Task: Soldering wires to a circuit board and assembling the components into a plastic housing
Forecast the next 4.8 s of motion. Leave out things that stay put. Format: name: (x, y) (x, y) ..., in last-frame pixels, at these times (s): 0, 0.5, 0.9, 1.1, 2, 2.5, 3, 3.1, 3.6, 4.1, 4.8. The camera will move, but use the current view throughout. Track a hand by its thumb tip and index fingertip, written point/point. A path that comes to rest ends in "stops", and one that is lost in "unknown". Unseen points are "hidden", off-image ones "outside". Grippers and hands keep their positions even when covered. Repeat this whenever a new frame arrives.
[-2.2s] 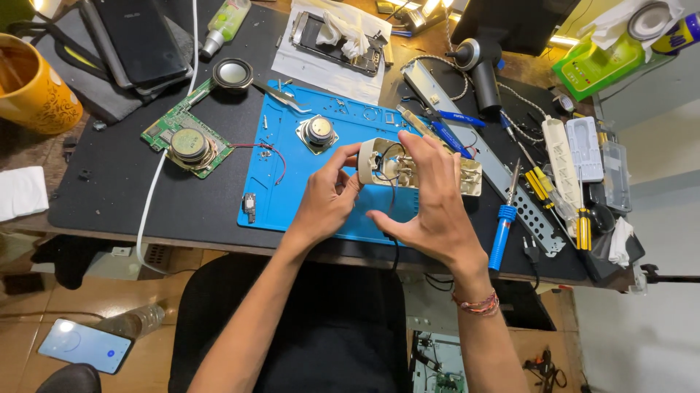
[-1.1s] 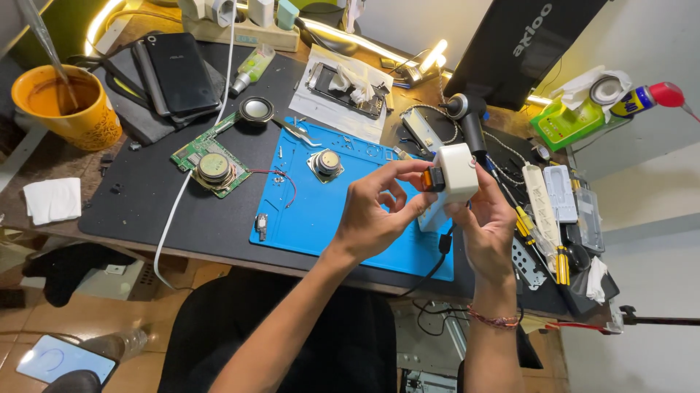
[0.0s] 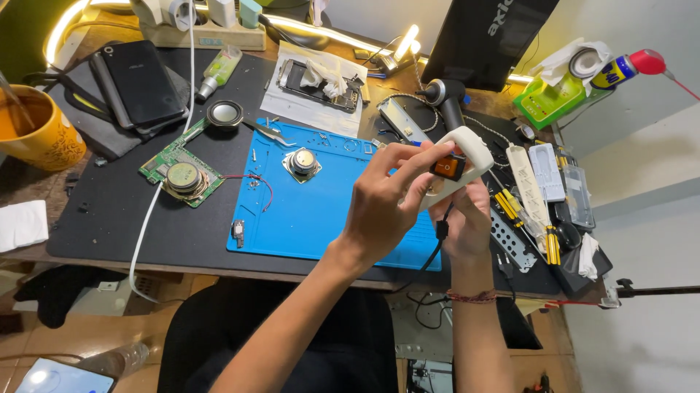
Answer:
white power strip housing: (457, 177) (456, 174) (457, 174) (454, 173) (412, 186) (386, 185) (373, 187) stops
orange and black rocker switch: (447, 167) (442, 168) (439, 167) (435, 168) (393, 163) (366, 170) (343, 176) (342, 175) stops
black power cord: (442, 230) (439, 231) (438, 232) (436, 232) (417, 240) (397, 242) (388, 240) (386, 239) (383, 237) stops
left hand: (431, 171)/(446, 146) (448, 182)/(432, 145) (453, 182)/(427, 147) (449, 183)/(426, 147) (396, 179)/(391, 138) (348, 183)/(346, 146) (329, 188)/(326, 151) stops
right hand: (458, 194)/(452, 163) (458, 192)/(447, 158) (459, 192)/(450, 164) (455, 188)/(448, 155) (406, 201)/(443, 143) (373, 207)/(408, 156) (368, 209)/(396, 176) (367, 209)/(392, 184) (378, 204)/(386, 208) (377, 208)/(387, 214) (378, 217)/(395, 225)

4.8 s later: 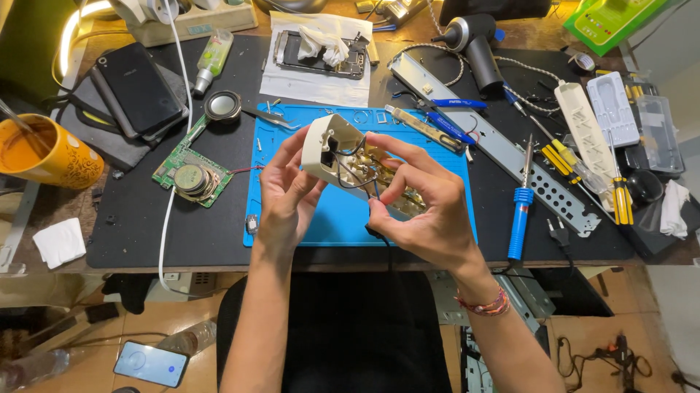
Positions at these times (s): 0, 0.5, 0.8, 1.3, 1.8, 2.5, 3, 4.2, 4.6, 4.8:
white power strip housing: (360, 166) (359, 167) (360, 168) (363, 167) (382, 164) (443, 161) (463, 145) (478, 165) stops
orange and black rocker switch: (328, 154) (327, 154) (328, 154) (334, 153) (345, 162) (419, 166) (460, 136) (512, 137) (508, 133) (508, 131)
black power cord: (374, 228) (369, 229) (368, 229) (370, 230) (398, 228) (454, 214) (469, 206) (496, 199) stops
left hand: (313, 171)/(311, 127) (314, 168)/(313, 128) (317, 168)/(314, 129) (319, 170)/(316, 130) (352, 173)/(347, 138) (437, 181)/(400, 143) (477, 151)/(435, 100) (505, 143)/(502, 63) (501, 144)/(514, 84) (501, 141)/(518, 85)
right hand: (372, 202)/(391, 210) (363, 208)/(376, 213) (360, 208)/(375, 216) (365, 205)/(375, 208) (387, 190)/(410, 193) (463, 174)/(454, 150) (476, 150)/(522, 106) (526, 144)/(551, 98) (506, 147)/(550, 95) (505, 144)/(549, 94)

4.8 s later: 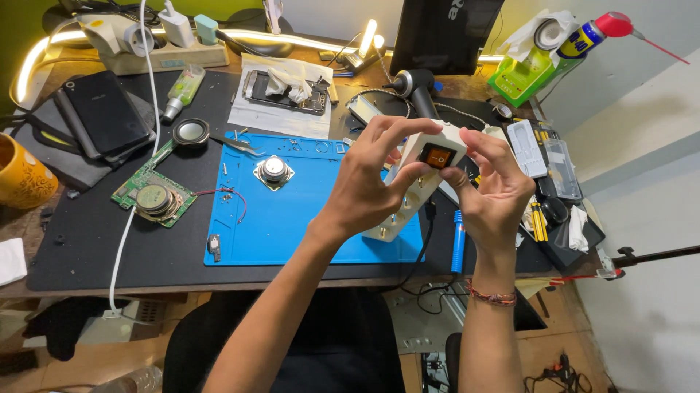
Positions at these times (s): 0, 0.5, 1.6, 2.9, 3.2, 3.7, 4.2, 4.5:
orange and black rocker switch: (436, 156) (432, 150) (434, 155) (426, 160) (432, 163) (430, 166) stops
left hand: (431, 164)/(439, 121) (429, 160)/(433, 131) (427, 164)/(438, 150) (429, 169)/(430, 156) (434, 170)/(437, 158) (430, 162)/(423, 137) (431, 163)/(417, 128) (434, 158)/(420, 132)
right hand: (436, 166)/(465, 130) (435, 164)/(461, 129) (438, 163)/(462, 130) (429, 175)/(457, 138) (428, 174)/(459, 138) (432, 176)/(456, 140) stops

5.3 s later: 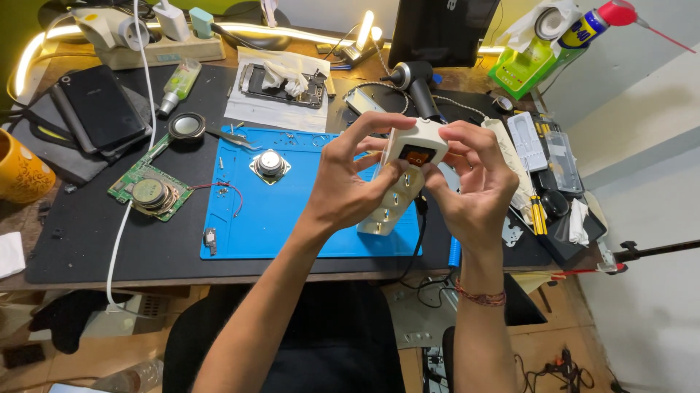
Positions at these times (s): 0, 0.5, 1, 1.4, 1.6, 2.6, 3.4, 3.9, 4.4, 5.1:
left hand: (408, 163)/(412, 122) (410, 162)/(419, 133) (412, 170)/(419, 133) (411, 169)/(422, 135) (416, 174)/(416, 133) (409, 168)/(400, 119) (408, 167)/(402, 121) (408, 167)/(398, 121) (410, 167)/(401, 123) (402, 165)/(393, 118)
right hand: (420, 161)/(444, 130) (435, 157)/(447, 137) (433, 165)/(445, 139) (435, 165)/(447, 140) (431, 163)/(445, 139) (422, 163)/(440, 135) (429, 163)/(443, 138) (414, 167)/(440, 136) (414, 167)/(443, 140) (404, 163)/(435, 136)

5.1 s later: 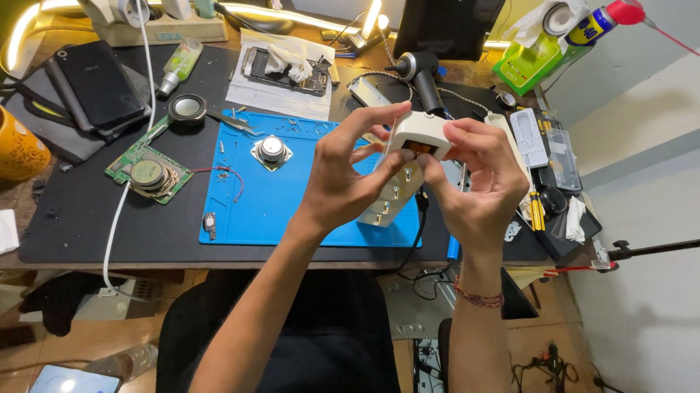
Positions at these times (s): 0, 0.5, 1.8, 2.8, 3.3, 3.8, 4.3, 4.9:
white power strip housing: (402, 171) (369, 165) (346, 187) (337, 183) (342, 164) (341, 156) (348, 152) (356, 153)
orange and black rocker switch: (419, 147) (359, 137) (300, 181) (301, 174) (308, 156) (305, 147) (310, 143) (315, 142)
black power cord: (422, 202) (392, 203) (318, 239) (304, 247) (307, 224) (302, 208) (308, 195) (314, 192)
left hand: (413, 152)/(406, 104) (358, 140)/(350, 88) (297, 198)/(297, 170) (296, 193)/(300, 192) (312, 176)/(313, 171) (308, 169)/(309, 165) (313, 165)/(307, 153) (318, 165)/(319, 160)
right hand: (415, 151)/(447, 124) (406, 162)/(414, 112) (371, 213)/(360, 170) (352, 200)/(342, 172) (356, 184)/(349, 156) (323, 168)/(316, 158) (322, 163)/(320, 158) (331, 155)/(326, 146)

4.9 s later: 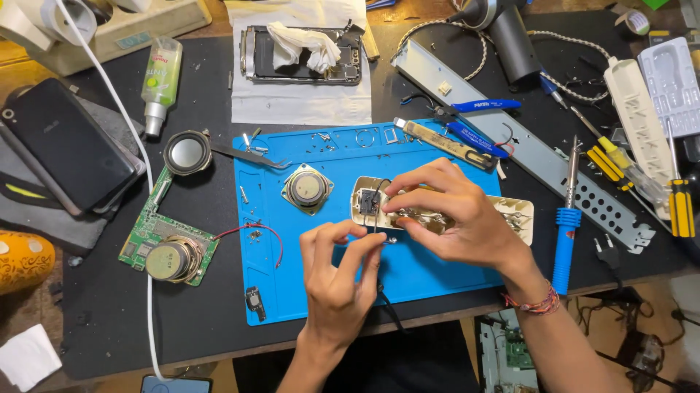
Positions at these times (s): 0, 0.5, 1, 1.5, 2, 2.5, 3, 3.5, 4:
white power strip housing: (432, 214) (436, 211) (435, 210) (430, 211) (425, 209) (419, 209) (417, 210) (419, 211) (428, 210)
left hand: (379, 241)/(380, 235) (383, 236)/(384, 236) (383, 236)/(383, 228) (384, 237)/(382, 229) (382, 238)/(377, 230) (382, 236)/(379, 226) (375, 236)/(364, 214) (372, 229)/(361, 208) (371, 228)/(367, 211)

